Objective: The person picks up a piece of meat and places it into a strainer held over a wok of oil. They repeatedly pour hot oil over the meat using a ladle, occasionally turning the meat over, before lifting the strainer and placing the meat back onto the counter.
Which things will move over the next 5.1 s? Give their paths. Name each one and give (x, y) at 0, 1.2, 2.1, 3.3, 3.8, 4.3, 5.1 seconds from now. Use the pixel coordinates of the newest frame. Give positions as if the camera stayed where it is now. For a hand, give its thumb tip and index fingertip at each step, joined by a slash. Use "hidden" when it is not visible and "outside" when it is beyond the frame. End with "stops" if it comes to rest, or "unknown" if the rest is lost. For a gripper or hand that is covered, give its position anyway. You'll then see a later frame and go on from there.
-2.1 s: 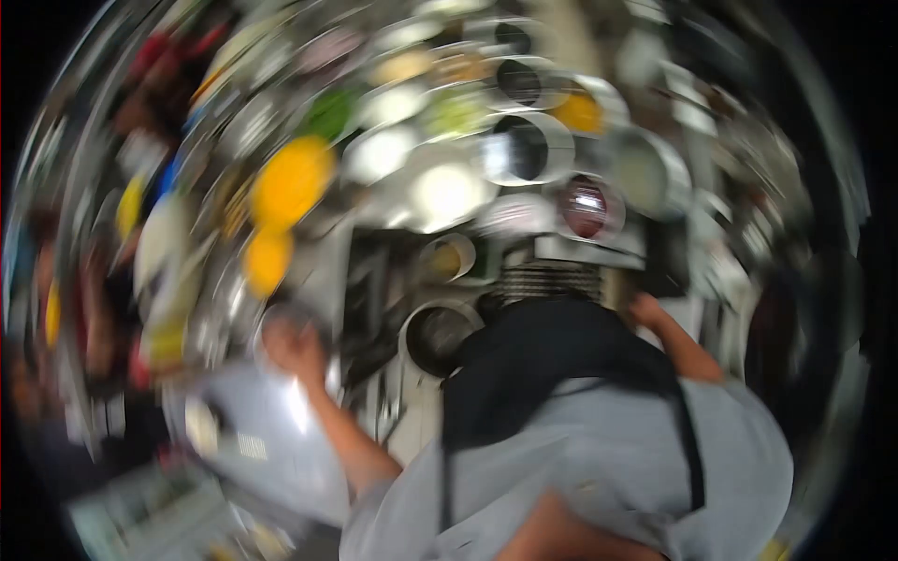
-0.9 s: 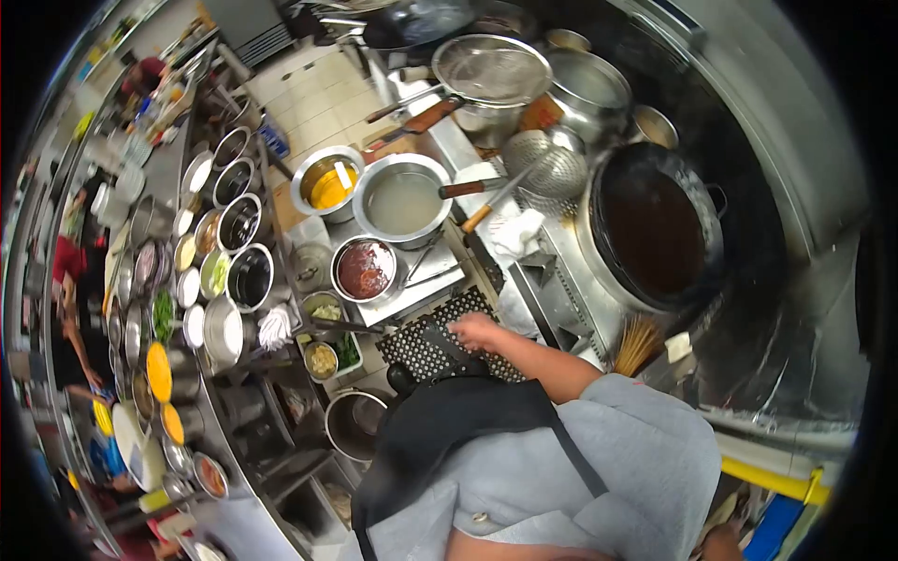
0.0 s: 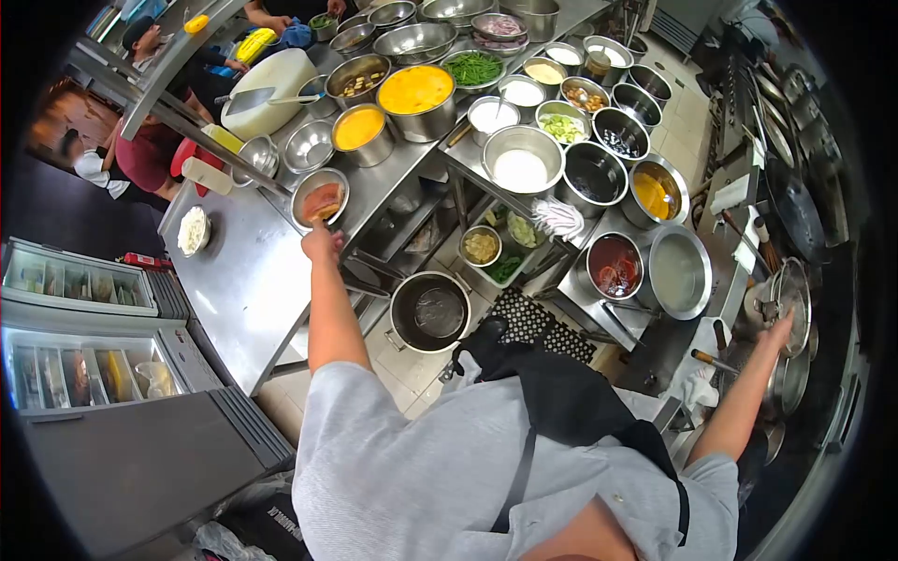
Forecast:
piece of pork belly: (321, 202) (620, 245) (808, 304) (812, 305) (813, 324) (837, 394) (785, 457)
wire mesh strainer with wooden handle: (791, 309) hidden (805, 301) (810, 302) (810, 319) (837, 386) (784, 451)
long steel ladle: (742, 373) (742, 373) (742, 373) (742, 373) (755, 382) (753, 503) (707, 515)
small shallow steel bowl: (320, 198) (309, 160) (612, 318) hidden hidden hidden hidden
left hand: (315, 216)/(327, 227) (299, 171)/(300, 176) (556, 308)/(546, 306) (783, 318)/(776, 297) (791, 313)/(789, 312) (811, 376)/(808, 377) (764, 439)/(764, 438)
right hand: (786, 301)/(772, 307) (633, 262)/(630, 267) (799, 316)/(798, 323) (730, 349)/(717, 361) (748, 364)/(739, 366) (715, 510)/(711, 513) (695, 544)/(694, 539)

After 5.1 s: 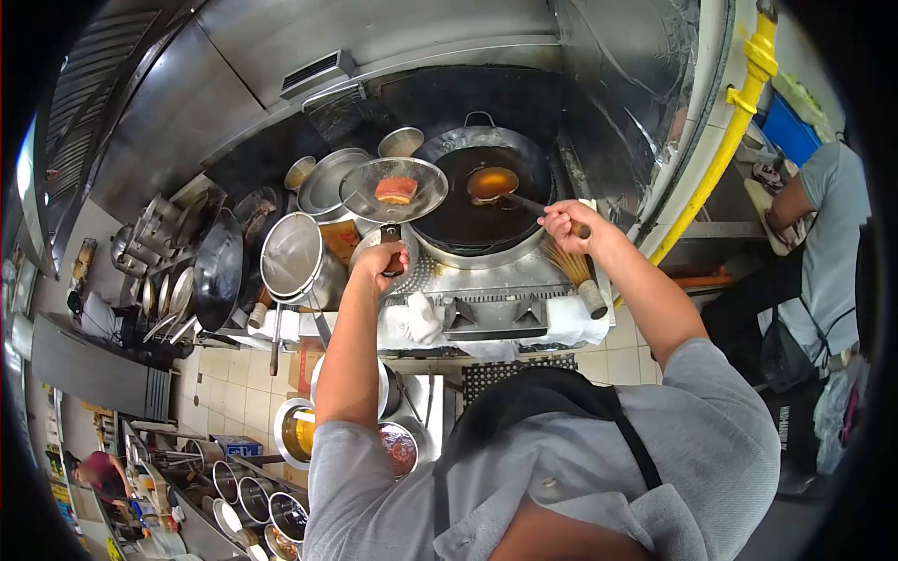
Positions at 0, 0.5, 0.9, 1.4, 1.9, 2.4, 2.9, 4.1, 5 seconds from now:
piece of pork belly: (396, 189) (453, 186) (465, 182) (456, 183) (456, 190) (459, 189) (455, 189) (430, 193) (454, 205)
wire mesh strainer with wooden handle: (393, 194) (450, 188) (461, 184) (454, 184) (454, 189) (456, 190) (451, 191) (428, 195) (450, 207)
long steel ladle: (511, 195) (508, 155) (509, 157) (499, 153) (498, 152) (496, 161) (485, 157) (517, 183) (494, 165)
left hand: (403, 241)/(402, 245) (455, 221)/(453, 221) (466, 210)/(465, 209) (457, 211)/(455, 209) (456, 217)/(455, 218) (460, 217)/(460, 218) (459, 221)/(456, 219) (439, 236)/(438, 237) (444, 247)/(445, 248)
right hand: (548, 208)/(545, 216) (544, 168)/(559, 170) (531, 163)/(545, 165) (520, 166)/(533, 166) (521, 169)/(531, 169) (515, 181)/(525, 183) (506, 191)/(515, 195) (551, 197)/(565, 200) (529, 181)/(542, 183)

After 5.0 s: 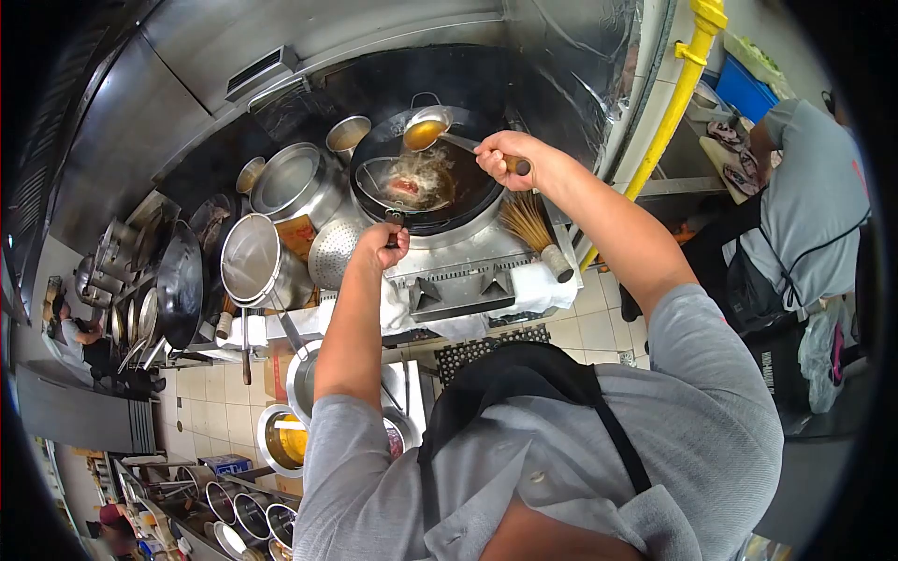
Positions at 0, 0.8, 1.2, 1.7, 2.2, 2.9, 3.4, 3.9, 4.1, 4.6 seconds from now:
piece of pork belly: (406, 184) (398, 178) (402, 178) (411, 168) (399, 172) (420, 161) (422, 162) (422, 166) (426, 168) (414, 173)
wire mesh strainer with wooden handle: (401, 187) (397, 181) (399, 178) (404, 168) (394, 173) (414, 163) (418, 162) (418, 166) (421, 168) (409, 173)
long steel ladle: (442, 136) (425, 140) (422, 145) (433, 144) (486, 157) (469, 123) stops
left hand: (400, 226)/(400, 227) (402, 210)/(401, 209) (406, 200)/(405, 197) (386, 173)/(390, 177) (380, 184)/(382, 187) (398, 173)/(401, 176) (401, 172)/(403, 175) (401, 179)/(403, 180) (405, 184)/(407, 184) (392, 191)/(395, 191)
right hand: (478, 149)/(491, 149) (447, 157)/(458, 156) (440, 168)/(450, 167) (474, 191)/(480, 197) (498, 179)/(506, 178) (488, 141)/(498, 142) (484, 146)/(495, 146) (484, 154)/(495, 154) (477, 155)/(486, 156) (493, 171)/(495, 174)

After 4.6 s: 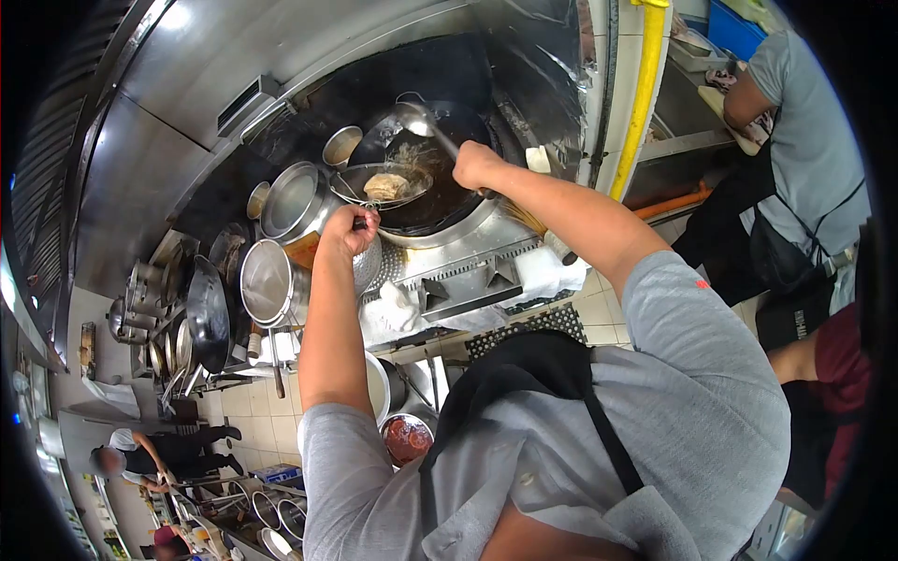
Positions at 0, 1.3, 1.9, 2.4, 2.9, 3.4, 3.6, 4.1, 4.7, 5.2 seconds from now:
long steel ladle: (431, 129) (399, 134) (437, 122) (447, 153) (412, 127) (404, 127) (400, 123) (398, 125) (446, 156) (418, 127)
left hand: (367, 209)/(370, 208) (374, 208)/(376, 207) (367, 211)/(369, 210) (366, 213)/(368, 212) (384, 201)/(387, 201) (381, 202)/(385, 202) (381, 204)/(384, 203) (372, 211)/(375, 210) (368, 219)/(369, 217) (385, 211)/(386, 211)
right hand: (465, 169)/(469, 172) (412, 147)/(421, 146) (465, 166)/(469, 166) (466, 153)/(478, 151) (428, 136)/(441, 132) (421, 139)/(431, 137) (417, 139)/(427, 138) (444, 161)/(451, 165) (471, 158)/(483, 155) (445, 138)/(457, 136)

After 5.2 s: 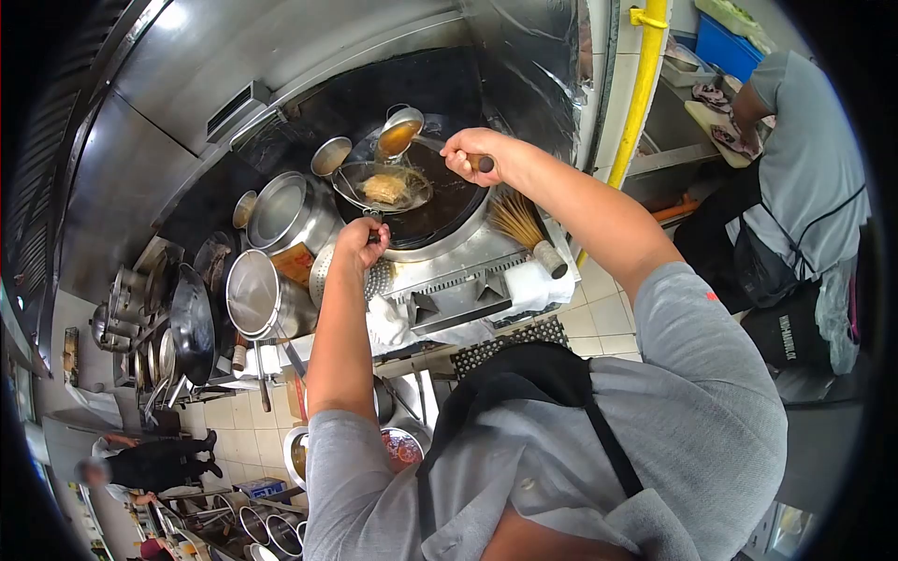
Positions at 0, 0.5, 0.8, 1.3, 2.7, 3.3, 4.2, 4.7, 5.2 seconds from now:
piece of pork belly: (383, 188) (385, 185) (379, 185) (377, 185) (371, 187) (369, 187) (371, 189) (344, 202) (335, 218)
wire mesh strainer with wooden handle: (382, 189) (382, 185) (378, 187) (374, 185) (370, 187) (367, 188) (368, 191) (341, 204) (329, 218)
long steel ladle: (417, 140) (403, 132) (401, 133) (390, 134) (392, 131) (381, 136) (388, 149) (433, 156) (426, 181)
left hand: (379, 224)/(379, 223) (379, 219)/(380, 218) (375, 221)/(376, 220) (372, 224)/(373, 223) (380, 228)/(379, 225) (376, 225)/(376, 224) (379, 218)/(378, 216) (381, 206)/(386, 204) (375, 226)/(378, 223)
right hand: (443, 152)/(455, 150) (430, 148)/(440, 147) (430, 160)/(440, 159) (438, 174)/(444, 178) (414, 135)/(426, 131) (400, 142)/(411, 139) (431, 179)/(440, 182) (483, 176)/(489, 176) (484, 152)/(480, 170)

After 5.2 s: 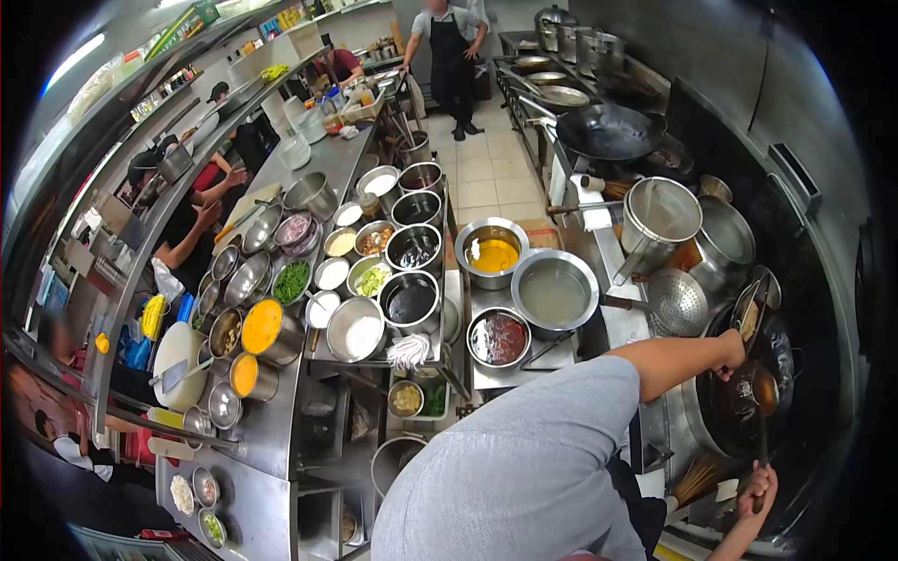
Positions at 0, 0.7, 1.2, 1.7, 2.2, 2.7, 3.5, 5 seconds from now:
piece of pork belly: (749, 320) (748, 347) (765, 347) (767, 350) (770, 373) (769, 373) (752, 329) (756, 366)
wire mesh strainer with wooden handle: (749, 314) (747, 343) (763, 347) (766, 352) (770, 371) (769, 372) (752, 328) (755, 361)
long steel ladle: (763, 408) (794, 377) (801, 408) (768, 429) (805, 403) (812, 387) (773, 384) (782, 404)
left hand: (739, 359)/(740, 362) (744, 378)/(746, 379) (729, 393)/(727, 382) (733, 373)/(735, 372) (739, 389)/(740, 390) (740, 388)/(742, 388) (719, 352)/(719, 352) (721, 378)/(724, 377)
right hand: (772, 462)/(761, 458) (788, 432)/(785, 437) (769, 456)/(764, 461) (760, 462)/(760, 473) (788, 436)/(789, 446) (781, 439)/(778, 445) (760, 428)/(757, 431) (768, 444)/(768, 455)

